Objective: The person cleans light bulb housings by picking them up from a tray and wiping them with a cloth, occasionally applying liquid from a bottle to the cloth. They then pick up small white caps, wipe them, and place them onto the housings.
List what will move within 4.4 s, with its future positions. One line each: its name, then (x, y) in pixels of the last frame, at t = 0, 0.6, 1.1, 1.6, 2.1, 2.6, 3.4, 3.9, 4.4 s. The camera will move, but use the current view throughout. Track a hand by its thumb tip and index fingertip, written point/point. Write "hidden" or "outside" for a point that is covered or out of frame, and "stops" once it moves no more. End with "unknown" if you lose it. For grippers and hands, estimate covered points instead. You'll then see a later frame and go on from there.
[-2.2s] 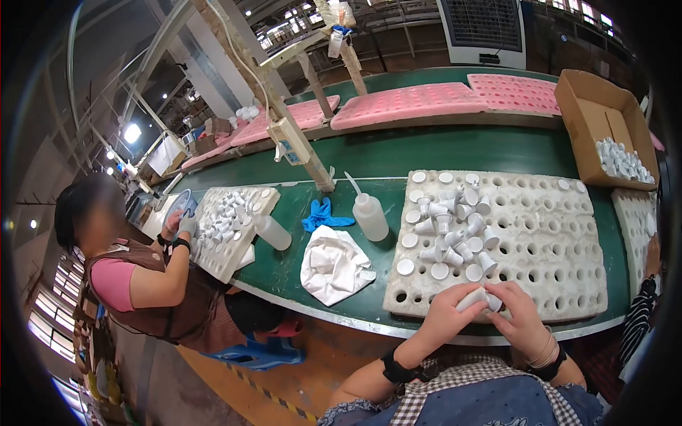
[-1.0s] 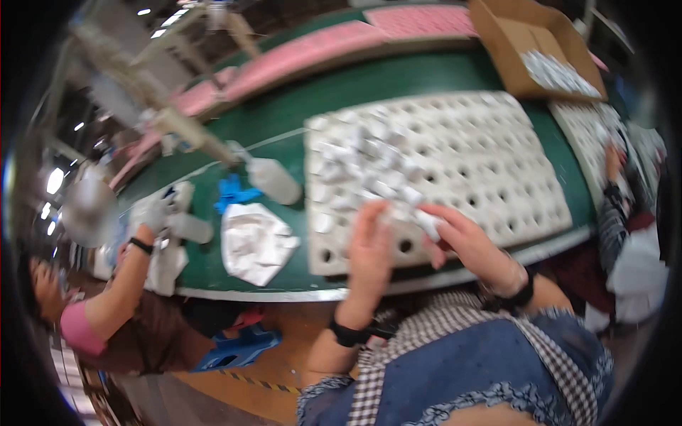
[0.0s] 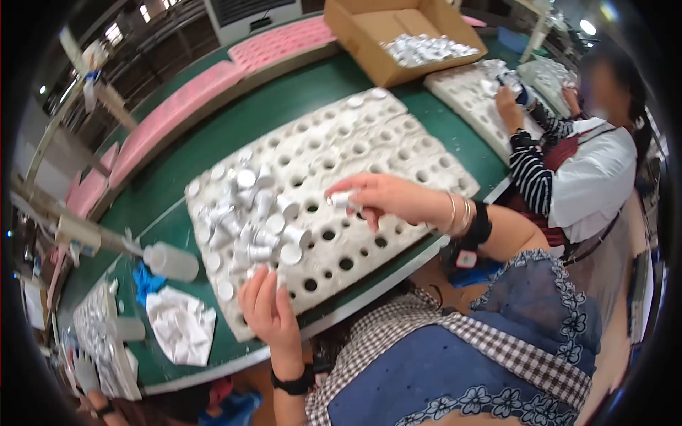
small white wiping cloth: (266, 277) (279, 283) (281, 286) (285, 288) (286, 277) (278, 267) (266, 273) (289, 270) (287, 277)
white bulb housing: (288, 207) (288, 207) (289, 212) (320, 233) (319, 275) (315, 275) (316, 268) (321, 252) (318, 264)
left hand: (280, 289)/(272, 276) (296, 291)/(284, 278) (299, 293)/(281, 279) (299, 292)/(277, 278) (304, 282)/(294, 268) (289, 275)/(281, 264) (276, 273)/(269, 261) (300, 280)/(292, 269) (296, 280)/(279, 267)
right hand: (347, 201)/(330, 194) (315, 174)/(307, 169) (296, 214)/(279, 213) (321, 243)/(308, 238) (321, 291)/(311, 284) (319, 283)/(307, 271) (321, 275)/(308, 261) (321, 268)/(309, 249) (317, 279)/(304, 260)

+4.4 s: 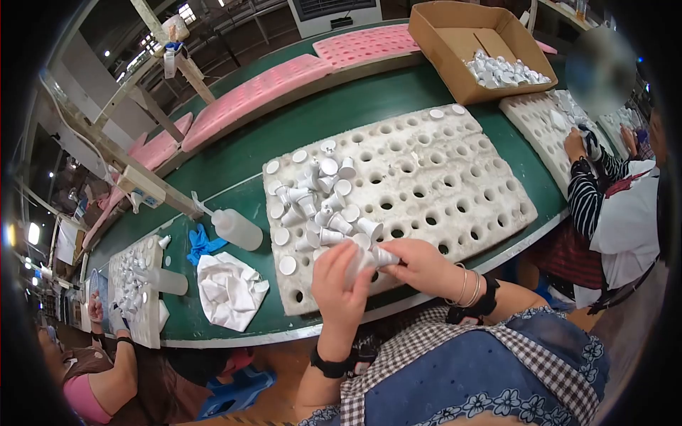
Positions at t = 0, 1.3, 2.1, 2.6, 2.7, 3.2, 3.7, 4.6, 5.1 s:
small white wiping cloth: (357, 261) (385, 263) (382, 258) (372, 270) (362, 265) (351, 263) (370, 256) (317, 271) (335, 255)
white bulb housing: (384, 257) (402, 255) (398, 257) (397, 271) (386, 266) (390, 253) (393, 260) hidden hidden
left hand: (364, 266)/(351, 251) (387, 264)/(386, 247) (383, 269)/(381, 253) (388, 276)/(384, 258) (383, 270)/(377, 256) (359, 260)/(352, 244) (370, 262)/(371, 247) (290, 272)/(294, 259) (234, 262)/(209, 251)
right hand: (381, 269)/(373, 250) (397, 268)/(393, 237) (402, 253)/(386, 243) (393, 253)/(373, 254) (389, 260)/(372, 256) (401, 247)/(384, 246) (399, 247)/(383, 261) (373, 253)/(360, 243) (345, 262)/(344, 262)

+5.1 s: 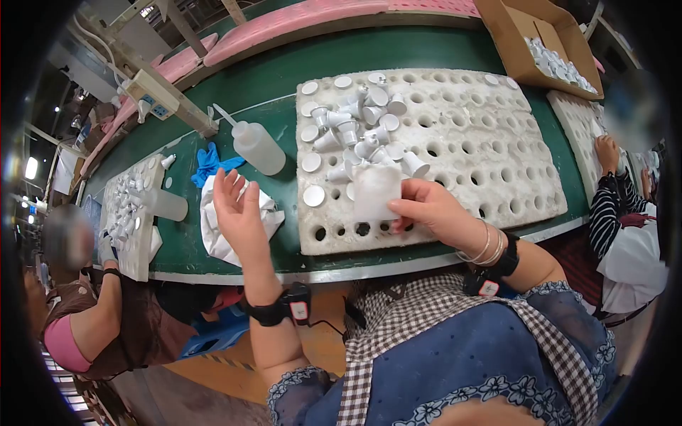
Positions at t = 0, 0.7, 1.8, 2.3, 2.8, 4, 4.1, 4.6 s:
small white wiping cloth: (377, 193) (379, 172) (393, 190) (391, 196) (360, 220) (348, 211) (345, 213) (369, 212)
white bulb housing: (415, 165) (415, 165) (415, 165) (415, 165) (415, 165) (454, 154) (467, 131) (408, 209)
translucent squeeze bottle: (258, 148) (260, 148) (333, 260) (266, 173) stops
left hand: (254, 183)/(223, 169) (275, 152)/(249, 134) (331, 271)/(330, 227) (271, 185)/(229, 167) (360, 234)/(354, 204) (332, 219)/(341, 194) (326, 219)/(337, 191) (370, 225)/(363, 198)
right hand: (390, 202)/(384, 203) (395, 180)/(386, 181) (409, 205)/(398, 203) (406, 213)/(404, 210) (448, 172)/(429, 158) (461, 160)/(451, 148) (469, 146)/(466, 131) (407, 225)/(405, 211)

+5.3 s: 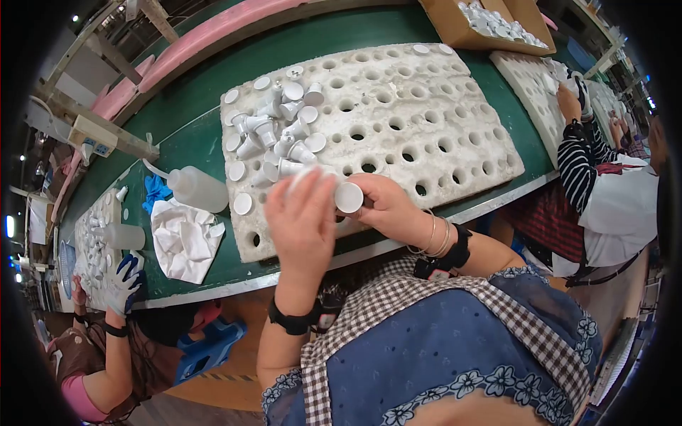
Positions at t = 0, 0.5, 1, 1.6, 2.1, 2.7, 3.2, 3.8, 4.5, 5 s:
small white wiping cloth: (307, 179) (297, 186) (330, 189) (321, 178) (337, 186) (358, 191) (314, 202) (323, 179) (313, 206) (323, 184)
white bulb housing: (348, 197) (350, 195) (356, 186) (363, 176) (362, 190) (364, 193) (340, 189) (332, 193) (345, 197) (365, 192)
left hand: (329, 207)/(337, 184) (305, 203)/(304, 178) (335, 212)/(338, 184) (324, 204)/(322, 171) (340, 196)/(336, 176) (364, 200)/(351, 171) (331, 195)/(313, 183) (341, 185)/(326, 163) (342, 195)/(317, 180) (339, 198)/(327, 173)
right hand: (344, 215)/(341, 202) (342, 211)/(339, 199) (340, 221)/(330, 200) (365, 186)/(359, 168) (371, 209)/(355, 156) (377, 188)/(359, 148) (353, 211)/(339, 160) (349, 194)/(333, 193) (357, 216)/(343, 165) (368, 186)/(344, 179)

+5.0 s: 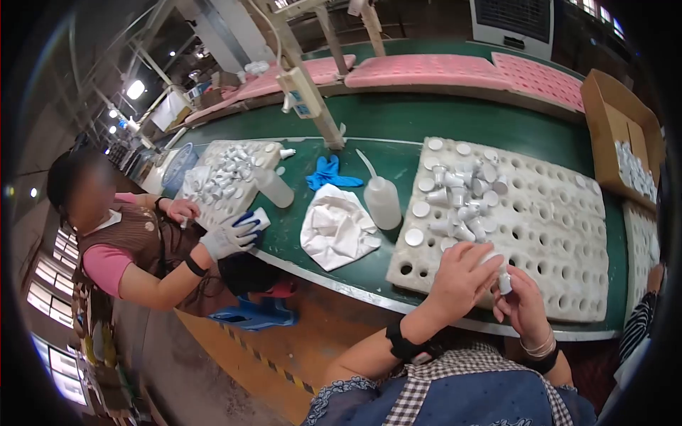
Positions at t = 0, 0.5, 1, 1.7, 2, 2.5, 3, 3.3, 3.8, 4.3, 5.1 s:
small white wiping cloth: (490, 261) (488, 270) (506, 274) (481, 279) (476, 286) (477, 283) (479, 254) (496, 249) (483, 267) (472, 268) (478, 255)
white bulb housing: (503, 281) (508, 281) (510, 286) (500, 289) (496, 300) (517, 294) (520, 254) (503, 270) (497, 274) (493, 271) (511, 268)
left hand: (494, 277)/(499, 255) (500, 280)/(497, 259) (502, 288)/(507, 264) (491, 289)/(489, 269) (487, 295)/(482, 272) (471, 285)/(477, 268) (477, 262)/(479, 240) (491, 262)/(499, 240) (489, 276)/(493, 254) (484, 275)/(482, 259) (477, 259)/(479, 239)
right hand: (511, 278)/(496, 264) (512, 281)/(509, 252) (511, 290)/(504, 269) (495, 303)/(502, 264) (492, 312)/(496, 279) (528, 296)/(513, 273) (525, 259)/(518, 238) (507, 274)/(500, 249) (501, 272)/(493, 245) (491, 287)/(495, 250) (508, 279)/(515, 245)

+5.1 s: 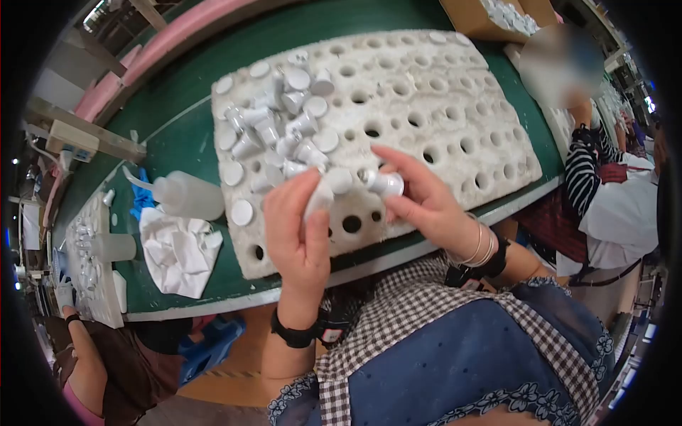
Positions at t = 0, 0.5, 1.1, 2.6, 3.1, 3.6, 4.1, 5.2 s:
small white wiping cloth: (319, 199) (343, 235) (341, 228) (350, 232) (352, 227) (427, 189) (431, 187) (322, 209)
white bulb housing: (384, 183) (399, 210) (381, 199) (385, 219) (388, 220) (472, 136) (468, 137) (384, 186)
left hand: (320, 208)/(310, 176) (345, 242)/(339, 213) (346, 234)/(339, 206) (354, 234)/(346, 213) (354, 232)/(346, 207) (428, 205)/(425, 169) (428, 200)/(428, 169) (315, 223)/(310, 187)
right hand: (386, 201)/(374, 150) (403, 229)/(383, 180) (389, 210)/(381, 193) (390, 237)/(385, 211) (389, 248)/(381, 214) (476, 148)/(464, 128) (474, 148)/(460, 127) (391, 207)/(371, 176)

